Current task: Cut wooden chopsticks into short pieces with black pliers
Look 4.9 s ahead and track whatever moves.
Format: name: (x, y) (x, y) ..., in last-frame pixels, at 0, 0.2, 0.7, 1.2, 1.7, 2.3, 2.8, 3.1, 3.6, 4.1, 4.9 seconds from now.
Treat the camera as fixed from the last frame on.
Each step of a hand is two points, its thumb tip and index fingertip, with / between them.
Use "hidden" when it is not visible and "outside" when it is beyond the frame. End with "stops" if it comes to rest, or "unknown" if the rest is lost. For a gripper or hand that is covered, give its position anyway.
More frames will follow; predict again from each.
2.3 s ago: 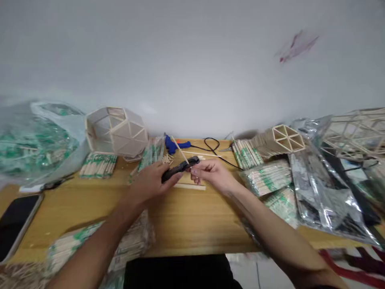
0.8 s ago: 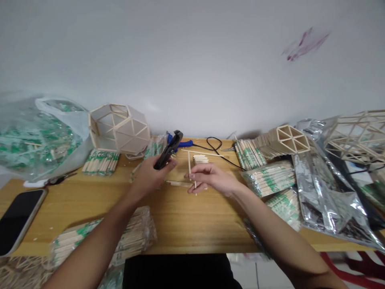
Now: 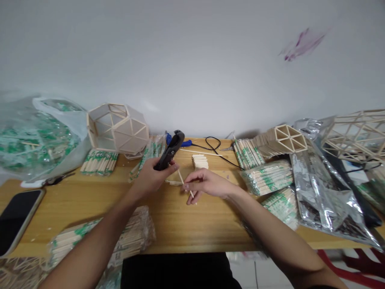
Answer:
black pliers: (170, 151) (155, 144) (156, 144) (156, 143) (157, 143) (149, 140) (160, 145) (178, 158) (180, 160) stops
shorter wooden chopstick: (183, 181) (175, 167) (175, 167) (175, 167) (175, 167) (177, 167) (185, 157) (191, 160) (194, 172) (196, 174) (195, 170)
small cut chopstick piece: (192, 194) (195, 170) (204, 155) (199, 157) (198, 157) (197, 157) hidden hidden hidden hidden hidden
left hand: (178, 165)/(173, 167) (168, 156)/(165, 158) (169, 156)/(165, 158) (168, 155)/(165, 157) (168, 155)/(165, 157) (165, 152)/(163, 155) (171, 157)/(168, 160) (183, 169)/(176, 175) (173, 167)/(172, 159) (170, 169)/(169, 165) (171, 169)/(167, 168)
right hand: (182, 188)/(182, 191) (191, 175)/(191, 167) (202, 155)/(201, 151) (198, 159)/(196, 162) (197, 160)/(195, 162) (186, 175)/(185, 172) (193, 159)/(193, 158) (196, 158)/(195, 157) (189, 165)/(189, 165) stops

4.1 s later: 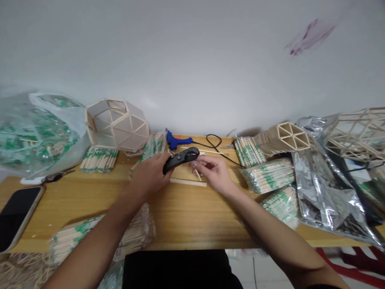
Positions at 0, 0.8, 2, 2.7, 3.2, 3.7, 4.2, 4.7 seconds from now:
black pliers: (180, 159) (180, 159) (179, 157) (157, 144) (134, 136) (122, 135) (157, 146) (162, 148)
shorter wooden chopstick: (197, 172) (196, 168) (195, 166) (184, 159) (169, 158) (164, 155) (178, 163) (181, 164)
flat wooden measuring stick: (188, 182) (188, 182) (188, 182) (188, 182) (181, 182) (190, 179) (189, 172) (189, 168)
left hand: (170, 166)/(170, 162) (171, 166)/(168, 166) (174, 163)/(168, 166) (176, 160)/(172, 157) (157, 145)/(153, 148) (150, 142)/(146, 148) (168, 153)/(164, 157) (170, 155)/(167, 163)
right hand: (190, 163)/(191, 167) (190, 163)/(192, 165) (191, 164)/(189, 159) (195, 157)/(203, 159) (180, 186)/(177, 183) (184, 174)/(180, 170) (183, 172)/(179, 165) (185, 171)/(178, 164)

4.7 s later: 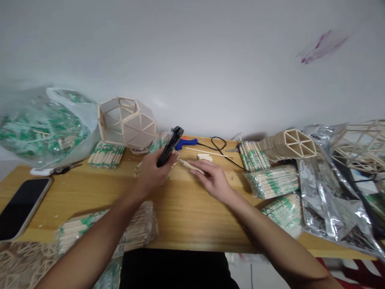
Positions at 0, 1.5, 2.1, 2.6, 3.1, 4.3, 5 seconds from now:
black pliers: (170, 147) (185, 159) (185, 158) (173, 150) (182, 158) (189, 173) (184, 159)
shorter wooden chopstick: (188, 164) (195, 154) (194, 153) (184, 144) (193, 156) (204, 167) (190, 176)
flat wooden measuring stick: (195, 169) (203, 166) (203, 165) (187, 180) (193, 183) stops
left hand: (177, 154)/(173, 162) (187, 166)/(189, 153) (186, 166)/(186, 154) (172, 153)/(166, 162) (181, 161)/(169, 170) (192, 176)/(176, 180) (189, 173)/(185, 174)
right hand: (191, 171)/(184, 163) (201, 162)/(197, 169) (201, 161)/(195, 169) (187, 181)/(183, 179) (195, 164)/(192, 166) (199, 162)/(199, 166) (189, 177)/(188, 181)

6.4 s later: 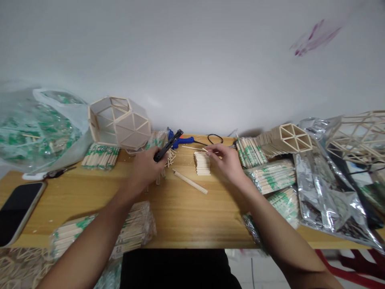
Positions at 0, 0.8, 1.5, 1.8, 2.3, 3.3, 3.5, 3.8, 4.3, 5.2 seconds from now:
black pliers: (168, 146) (170, 147) (169, 146) (169, 146) (169, 147) (158, 136) (165, 139) (172, 147) (182, 155) (184, 155)
long wooden chopstick: (196, 149) (196, 149) (196, 149) (196, 149) (201, 150) (220, 140) (234, 136) (215, 178) (199, 163) (199, 162)
left hand: (167, 154)/(163, 157) (168, 155)/(163, 159) (168, 155)/(164, 158) (168, 155)/(164, 159) (169, 155)/(164, 159) (160, 143)/(162, 150) (166, 146)/(168, 151) (173, 151)/(170, 156) (181, 161)/(177, 160) (180, 161)/(175, 165)
right hand: (207, 152)/(204, 150) (204, 154)/(199, 156) (205, 156)/(198, 156) (205, 156)/(198, 156) (209, 153)/(201, 151) (219, 140)/(218, 145) (219, 140)/(221, 143) (205, 154)/(199, 150) (198, 157)/(196, 153) (197, 157)/(195, 157)

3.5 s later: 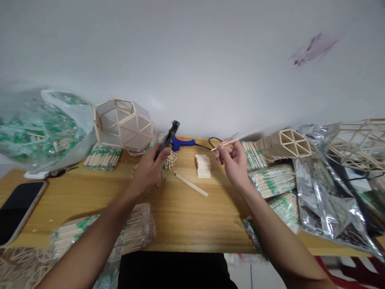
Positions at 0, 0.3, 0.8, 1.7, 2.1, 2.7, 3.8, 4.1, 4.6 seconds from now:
black pliers: (167, 141) (174, 149) (183, 157) (186, 158) (185, 159) (184, 159) stops
long wooden chopstick: (236, 140) (216, 181) (201, 165) (201, 164) (208, 175) (210, 180) (210, 182) stops
left hand: (168, 148)/(170, 153) (175, 154)/(172, 158) (183, 163)/(178, 162) (182, 163)/(177, 167) (183, 164)/(172, 171) (183, 162)/(170, 172) (178, 162)/(173, 165) (178, 163)/(173, 165) (179, 161)/(169, 171)
right hand: (220, 144)/(222, 147) (207, 157)/(201, 153) (200, 160)/(198, 156) (199, 160)/(196, 159) (198, 159)/(195, 161) (197, 160)/(196, 162) (197, 163)/(200, 174) (197, 163)/(198, 174) (195, 161)/(195, 170)

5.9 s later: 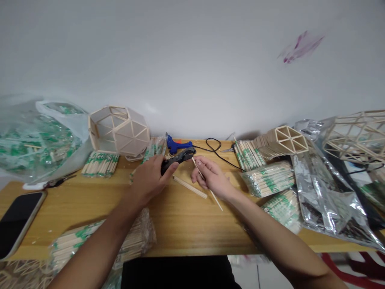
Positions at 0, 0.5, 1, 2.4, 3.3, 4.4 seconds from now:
black pliers: (177, 159) (181, 160) (181, 161) (176, 154) (143, 146) (93, 136)
long wooden chopstick: (208, 185) (209, 186) (210, 187) (209, 185) (176, 158) (150, 154)
left hand: (175, 162)/(166, 165) (178, 165)/(166, 166) (179, 166)/(166, 167) (173, 158)/(168, 173) (149, 148)/(161, 156) (127, 133)/(126, 147)
right hand: (195, 159)/(190, 164) (195, 161)/(196, 168) (194, 161)/(191, 167) (194, 161)/(188, 167) (206, 152)/(209, 157) (185, 183)/(182, 180)

